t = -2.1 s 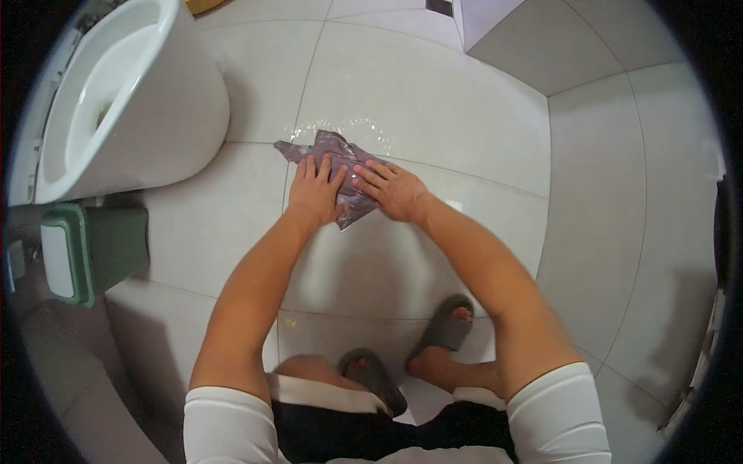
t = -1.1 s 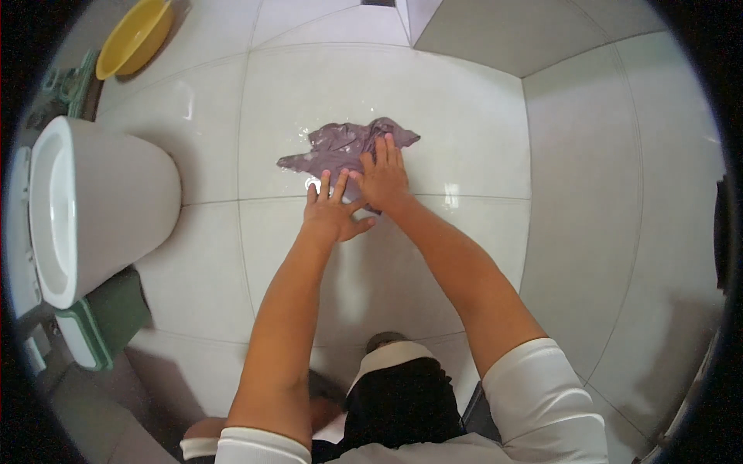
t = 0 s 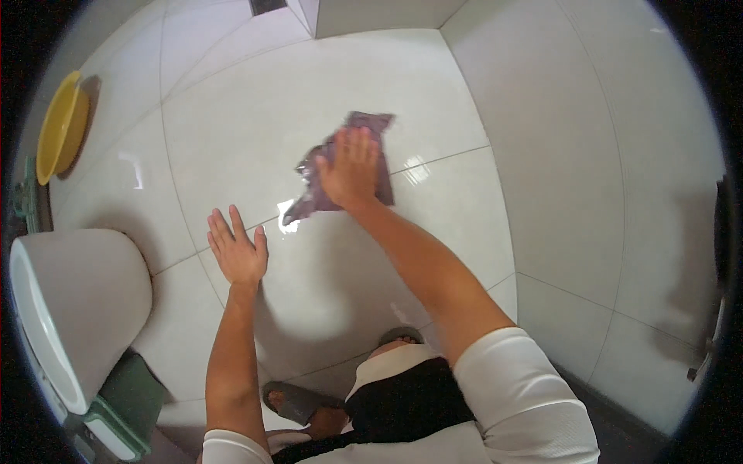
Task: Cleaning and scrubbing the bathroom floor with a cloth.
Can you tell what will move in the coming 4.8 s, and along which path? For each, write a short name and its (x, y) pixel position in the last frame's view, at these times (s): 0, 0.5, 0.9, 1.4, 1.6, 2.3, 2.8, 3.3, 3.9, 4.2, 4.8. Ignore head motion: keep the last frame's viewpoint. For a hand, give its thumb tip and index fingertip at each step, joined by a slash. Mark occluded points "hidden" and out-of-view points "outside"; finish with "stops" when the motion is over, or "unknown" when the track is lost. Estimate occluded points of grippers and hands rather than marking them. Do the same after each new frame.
purple cleaning cloth: (344, 168) (421, 208) (375, 140) (424, 189) (466, 140) (342, 110) (433, 78) (392, 59) (425, 70) (334, 82) (451, 200)
left hand: (261, 227)/(234, 205) (248, 202)/(216, 188) (252, 204)/(219, 188) (248, 190)/(213, 178) (242, 184)/(205, 173) (258, 173)/(223, 157) (299, 119)/(262, 106) unknown
right hand: (327, 159)/(353, 130) (405, 195)/(434, 174) (357, 125)/(386, 104) (404, 177)/(428, 148) (448, 126)/(472, 109) (319, 108)/(331, 73) (422, 64)/(450, 52) (382, 41)/(416, 34) (407, 53)/(434, 42) (314, 78)/(329, 51) (435, 193)/(458, 171)

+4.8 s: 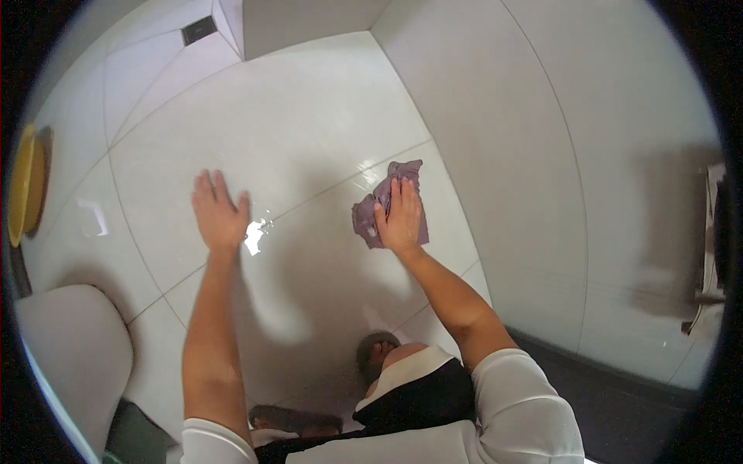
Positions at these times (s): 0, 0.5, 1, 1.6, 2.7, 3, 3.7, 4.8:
purple cleaning cloth: (391, 209) (394, 203) (376, 157) (396, 206) (291, 207) (273, 226) (242, 205) (154, 293)
left hand: (238, 192)/(214, 169) (254, 237)/(231, 209) (260, 239)/(240, 211) (278, 212)/(245, 186) (230, 244)/(217, 217) (213, 256)/(191, 239) (258, 234)/(243, 216) (178, 307)/(162, 312)
right hand: (375, 205)/(395, 178) (379, 198)/(399, 172) (361, 155)/(378, 126) (380, 204)/(399, 172) (277, 208)/(286, 177) (256, 243)/(261, 203) (254, 214)/(238, 187) (166, 299)/(144, 288)

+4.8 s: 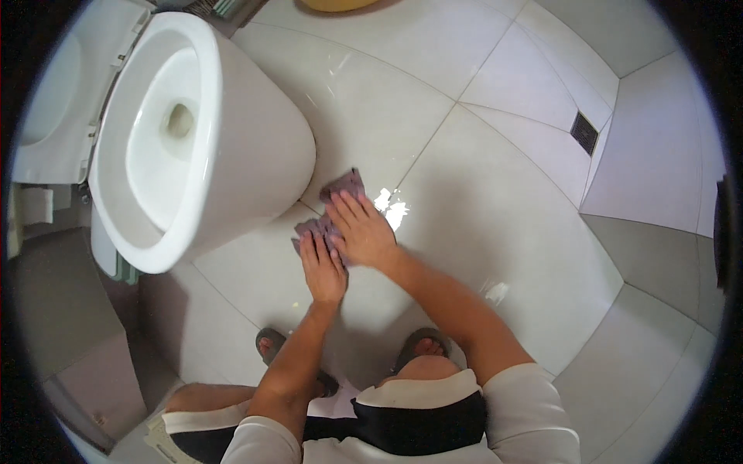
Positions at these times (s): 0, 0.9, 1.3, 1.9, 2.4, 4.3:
purple cleaning cloth: (333, 215) (392, 135) (441, 220) (519, 209) (518, 225) (447, 188)
left hand: (335, 247)/(319, 230) (388, 189)/(375, 157) (419, 267)/(414, 233) (479, 245)/(486, 216) (467, 233)/(477, 196) (409, 171)/(411, 147)
right hand: (337, 234)/(333, 202) (377, 139)/(384, 107) (421, 225)/(430, 196) (501, 201)/(525, 179) (503, 207)/(539, 198) (420, 191)/(429, 158)

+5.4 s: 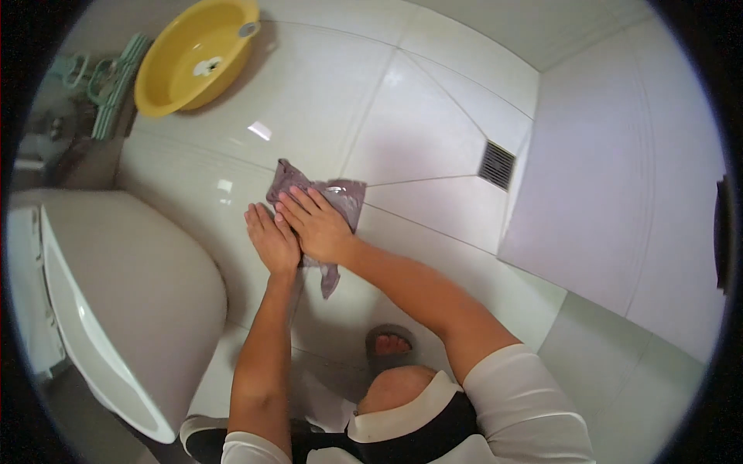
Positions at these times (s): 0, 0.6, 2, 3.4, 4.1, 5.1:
purple cleaning cloth: (319, 216) (384, 171) (466, 199) (421, 197) (368, 155) (270, 143)
left hand: (283, 216)/(263, 202) (287, 199)/(265, 185) (389, 230)/(382, 199) (382, 227)/(377, 191) (264, 150)/(246, 129) (248, 122)/(242, 102)
right hand: (291, 231)/(283, 200) (355, 165)/(372, 132) (446, 190)/(470, 164) (392, 198)/(403, 166) (346, 165)/(346, 124) (239, 172)/(235, 152)

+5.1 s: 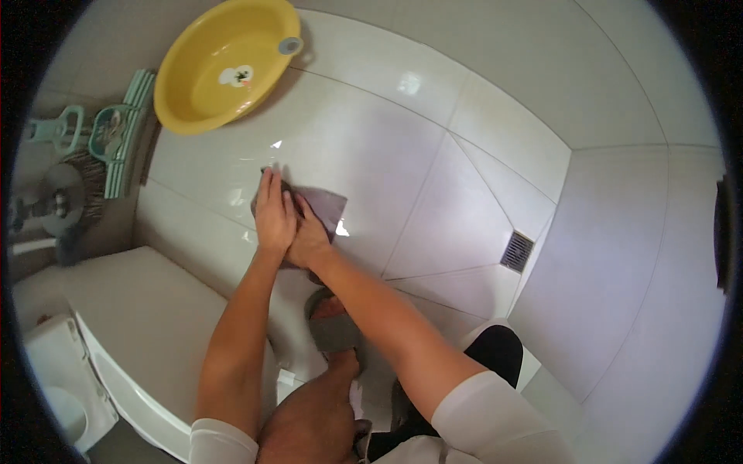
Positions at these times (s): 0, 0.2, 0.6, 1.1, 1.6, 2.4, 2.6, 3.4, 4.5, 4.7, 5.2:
purple cleaning cloth: (308, 216) (362, 161) (435, 224) (437, 139) (473, 205) (453, 221) (443, 217) (472, 247) hidden hidden hidden
left hand: (285, 196)/(277, 170) (309, 209)/(301, 183) (358, 222)/(358, 186) (370, 228)/(376, 168) (394, 225)/(398, 177) (405, 220)/(412, 209) (412, 229)/(414, 211) (437, 294)/(433, 243) unknown
right hand: (275, 241)/(268, 216) (333, 164)/(342, 133) (419, 209)/(442, 188) (407, 132)/(420, 106) (460, 189)/(490, 179) (477, 232)/(486, 220) (463, 244)/(470, 223) (517, 244)/(518, 225) unknown

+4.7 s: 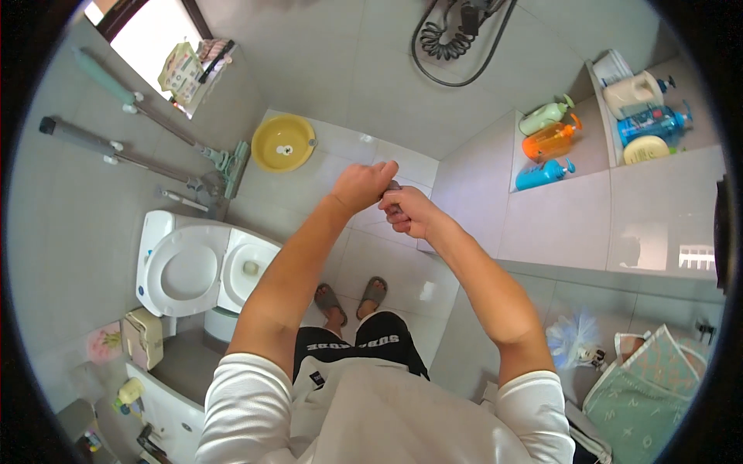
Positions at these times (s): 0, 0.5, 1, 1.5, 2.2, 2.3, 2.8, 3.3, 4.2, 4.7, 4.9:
purple cleaning cloth: (391, 189) (365, 213) (338, 202) (308, 205) (321, 183) (324, 190) (304, 176) (292, 187) (282, 242) (273, 256) (261, 274)
left hand: (385, 186)/(383, 175) (370, 218)/(370, 202) (286, 183)/(296, 183) (259, 189)/(271, 196) (264, 224)/(260, 185) (276, 237)/(275, 188) (244, 210)/(225, 186) (223, 218)/(219, 220) (256, 237)/(254, 210) (244, 270)/(240, 252) (251, 293)/(228, 275)
right hand: (381, 205)/(384, 203) (372, 200)/(376, 184) (388, 191)/(388, 180) (371, 157)/(366, 150) (404, 119)/(390, 112) (406, 119)/(393, 111) (373, 133)/(373, 113) (350, 134)/(358, 130) (298, 213)/(286, 193) (273, 231)/(269, 217) (265, 254)/(257, 241)

